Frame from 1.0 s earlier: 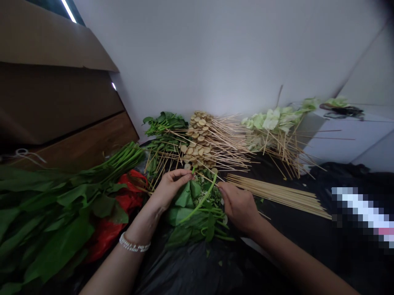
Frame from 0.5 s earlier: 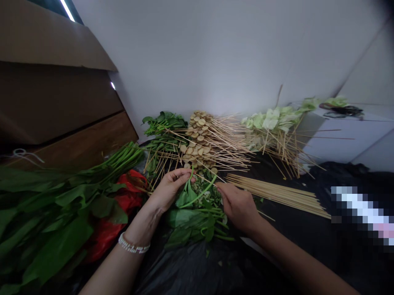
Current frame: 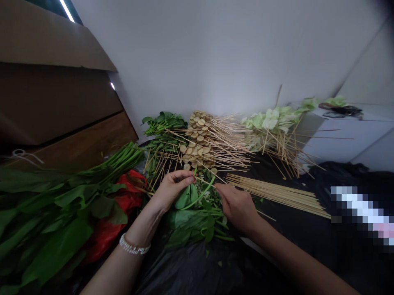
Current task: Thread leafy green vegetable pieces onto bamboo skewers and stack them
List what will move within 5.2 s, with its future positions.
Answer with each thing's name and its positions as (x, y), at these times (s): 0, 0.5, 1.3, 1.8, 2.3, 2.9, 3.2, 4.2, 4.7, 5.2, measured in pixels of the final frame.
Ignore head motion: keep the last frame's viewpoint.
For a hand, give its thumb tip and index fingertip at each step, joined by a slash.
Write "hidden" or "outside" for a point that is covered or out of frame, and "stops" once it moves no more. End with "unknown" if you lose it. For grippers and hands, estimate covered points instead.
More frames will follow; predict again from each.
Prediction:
bamboo skewer with greens: (228, 192) (228, 193) (228, 196) (227, 199) (247, 173) (244, 175) (241, 177) (226, 195) stops
leafy green sprig: (187, 194) (185, 193) (185, 196) (191, 201) (219, 166) (215, 170) (213, 176) hidden hidden hidden
leafy green sprig: hidden hidden hidden hidden (194, 218) (198, 212) (189, 180) (183, 192) (184, 195) (192, 197)
left hand: (195, 177)/(194, 174) (194, 176)/(195, 174) (196, 179)/(195, 179) (206, 191)/(206, 189) (199, 188)/(197, 177) (209, 211)/(212, 211) (196, 178)/(195, 176) (194, 176)/(193, 173) (196, 178)/(194, 175) (200, 180)/(198, 175)
right hand: (220, 192)/(212, 190) (220, 192)/(213, 190) (220, 194)/(211, 190) (218, 197)/(208, 193) (244, 172)/(238, 170) (240, 174)/(234, 173) (237, 178)/(230, 176) (219, 193)/(210, 193) stops

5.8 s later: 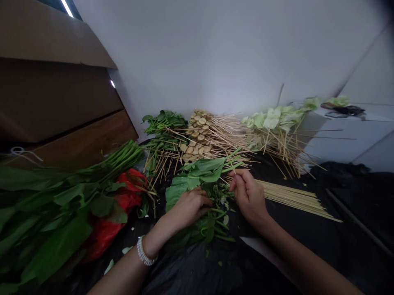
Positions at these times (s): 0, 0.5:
bamboo skewer with greens: (240, 178) (231, 184)
leafy green sprig: (202, 215) (180, 182)
left hand: (211, 210)/(213, 210) (192, 177)/(190, 174)
right hand: (236, 177)/(230, 176) (227, 183)/(221, 185)

